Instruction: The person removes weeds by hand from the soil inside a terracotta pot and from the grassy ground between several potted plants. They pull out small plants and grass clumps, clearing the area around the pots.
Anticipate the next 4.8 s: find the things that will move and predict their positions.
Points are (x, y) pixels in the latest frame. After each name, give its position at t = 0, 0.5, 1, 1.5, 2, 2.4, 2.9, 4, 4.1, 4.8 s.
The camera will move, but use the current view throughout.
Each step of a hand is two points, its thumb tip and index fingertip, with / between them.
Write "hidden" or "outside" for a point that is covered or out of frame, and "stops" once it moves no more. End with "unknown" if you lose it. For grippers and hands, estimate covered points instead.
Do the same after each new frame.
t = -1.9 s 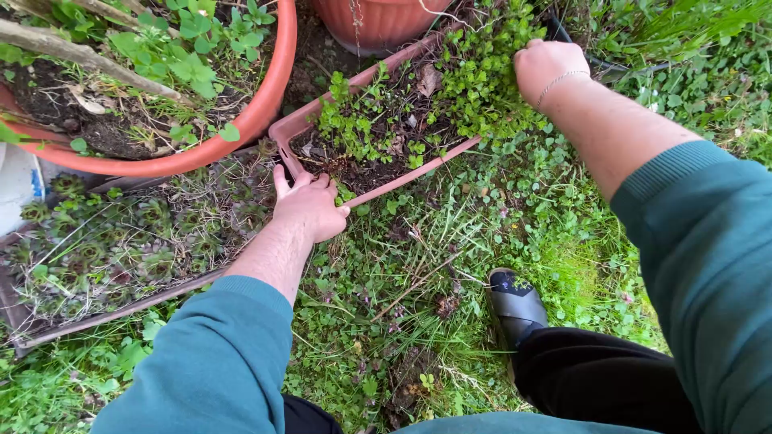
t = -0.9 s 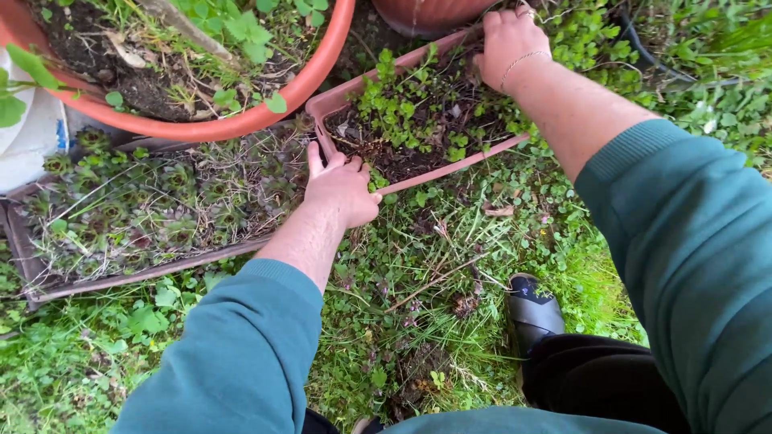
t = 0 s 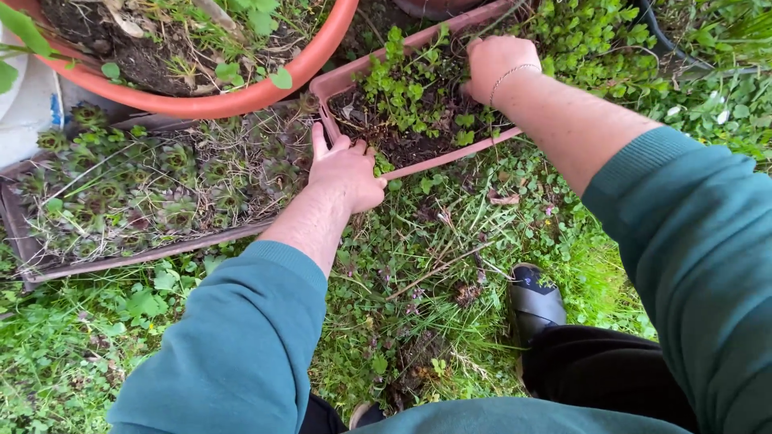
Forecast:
dark clump of roots and dead leaves: (467, 66) (520, 67) (613, 112) (561, 193) (561, 193) (561, 193) (561, 193) (561, 193) (561, 193) hidden
left hand: (383, 178)/(372, 151) (386, 176)/(372, 154) (391, 175)/(376, 156) (392, 173)/(378, 152) (392, 171)/(378, 149) (395, 173)/(378, 153) (394, 173)/(376, 153) (309, 124)/(317, 125) (291, 116)/(291, 107) (252, 70)/(256, 79)
right hand: (457, 89)/(484, 60) (513, 75)/(530, 48) (611, 116)/(599, 119) (494, 117)/(507, 80) (514, 91)/(513, 94) (513, 92)/(531, 104) (494, 145)/(501, 136) (428, 131)/(442, 118) (412, 128)/(425, 118) outside

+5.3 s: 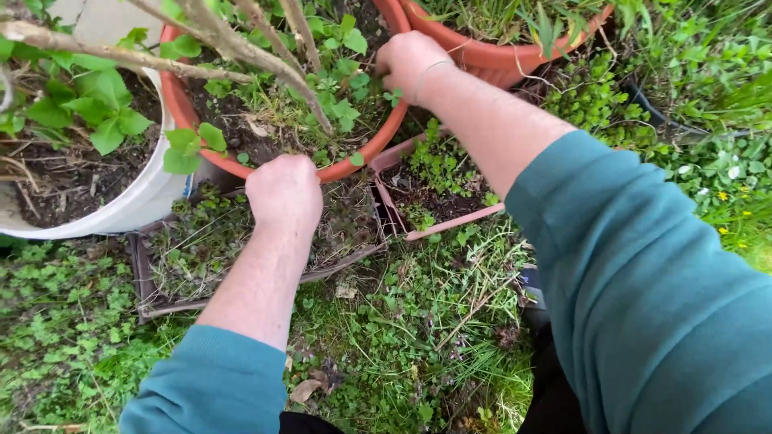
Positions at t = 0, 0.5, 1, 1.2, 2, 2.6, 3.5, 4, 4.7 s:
left hand: (301, 186)/(302, 189) (305, 184)/(304, 184) (304, 185)/(305, 186) (304, 186)/(305, 187) (305, 185)/(303, 187) (299, 187)/(300, 188) (301, 185)/(302, 185) (301, 184)/(303, 183) (307, 164)/(303, 167)
right hand: (389, 81)/(380, 77) (402, 71)/(385, 55) (391, 80)/(396, 81) (381, 74)/(384, 58) (416, 72)/(423, 77) (350, 110)/(391, 97) (377, 110)/(394, 112) unknown

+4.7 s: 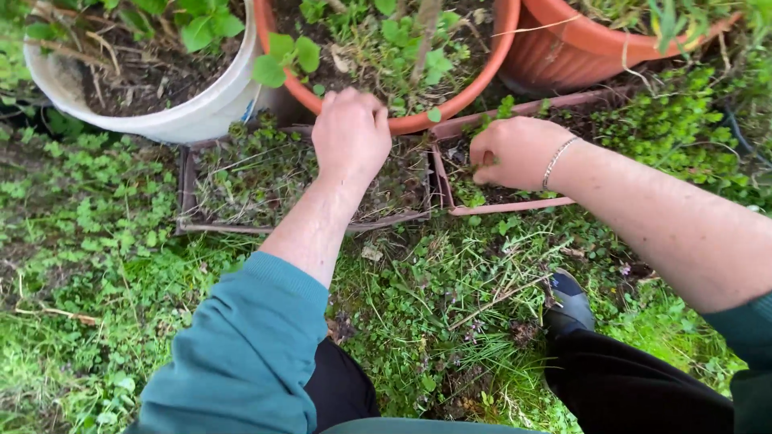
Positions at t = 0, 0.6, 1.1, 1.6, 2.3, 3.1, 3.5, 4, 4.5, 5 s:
small tuft of grass: (372, 63) (387, 85) (387, 84) (373, 78) (374, 201) hidden hidden hidden hidden hidden
left hand: (383, 115)/(377, 117) (409, 93)/(394, 83) (397, 96)/(389, 90) (380, 81)/(382, 73) (372, 189)/(366, 184) (377, 84)/(385, 49) (404, 83)/(389, 53) (382, 75)/(386, 84) (389, 72)/(391, 73) (391, 73)/(393, 74)
right hand: (475, 175)/(481, 166) (453, 154)/(472, 164) (460, 147)/(474, 156) (447, 132)/(445, 140) (449, 125)/(452, 138) (451, 128)/(450, 140) stops

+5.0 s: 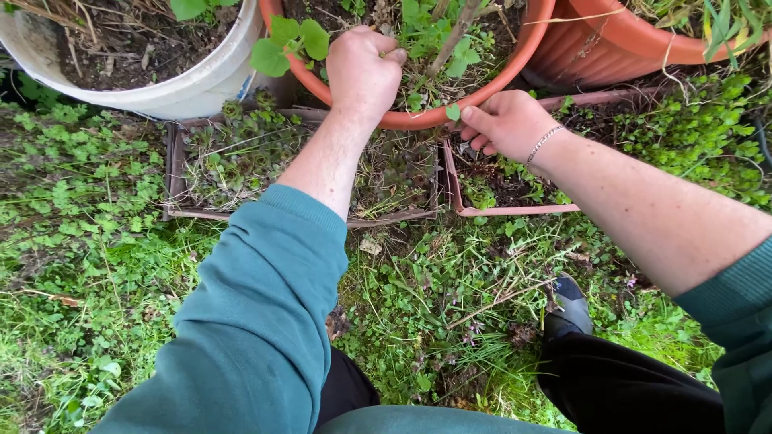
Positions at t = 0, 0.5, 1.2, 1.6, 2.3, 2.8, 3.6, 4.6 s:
tuft of yellowish dry grass: hidden hidden hidden (397, 76) (397, 76) (404, 68) (365, 206) (370, 219)
left hand: (400, 53)/(403, 54) (397, 64)/(398, 66) (375, 68)/(399, 8) (376, 10)/(390, 18) (406, 66)/(366, 13) (379, 77)/(393, 64) (336, 211)/(376, 190) (374, 72)/(384, 55)

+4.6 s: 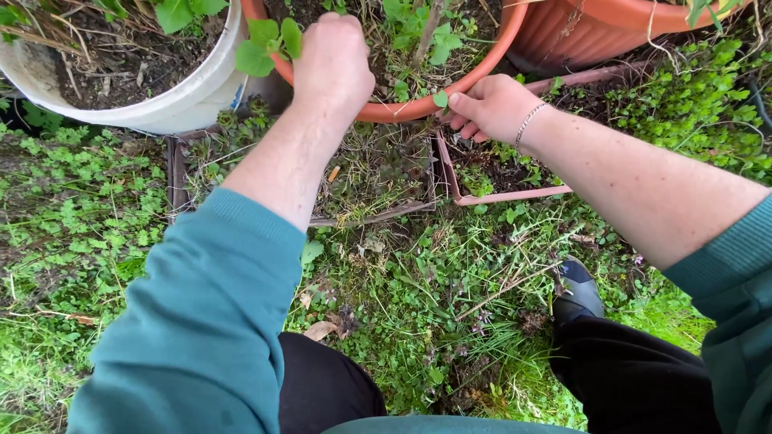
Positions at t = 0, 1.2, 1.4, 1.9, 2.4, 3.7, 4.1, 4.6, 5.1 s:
left hand: (345, 69)/(353, 52) (357, 72)/(362, 94) (377, 127)/(361, 153) (341, 68)/(352, 50) (341, 104)/(369, 106) (387, 75)/(373, 74) (353, 44)/(371, 8) (347, 54)/(366, 51) (355, 68)/(373, 49)

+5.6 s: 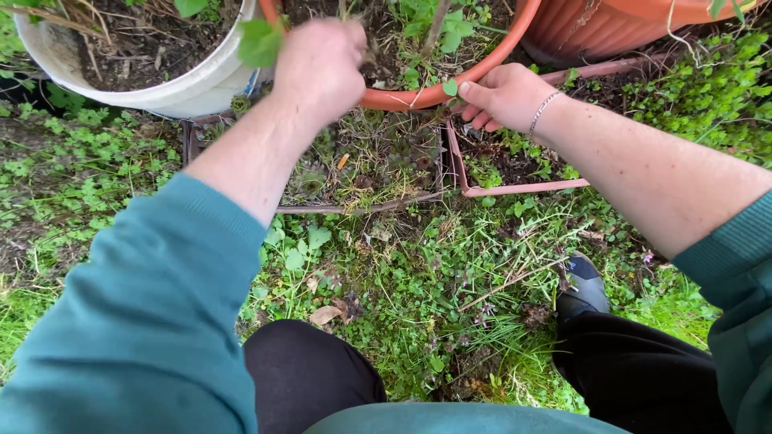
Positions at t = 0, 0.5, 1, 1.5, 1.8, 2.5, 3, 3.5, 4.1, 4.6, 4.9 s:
clump of dry grass and roots: (365, 54) (385, 248) (377, 243) (377, 243) (377, 243) (377, 243) (377, 243) hidden hidden hidden hidden
left hand: (335, 76)/(362, 68) (359, 113)/(374, 121) (364, 6)/outside (381, 54)/(378, 66) (365, 203)/(392, 187) (386, 110)/(391, 84) (407, 110)/(402, 109) (412, 109)/(408, 114) (635, 91)/(609, 87) (652, 37)/(660, 18) (620, 55)/(634, 38)
right hand: (461, 88)/(458, 107) (460, 89)/(462, 105) (459, 91)/(461, 107) (462, 94)/(465, 109) (461, 94)/(461, 109) (510, 115)/(529, 127) (607, 113)/(616, 125) (720, 102)/(716, 105) outside (724, 65)/(713, 60) (701, 27)/(691, 23)

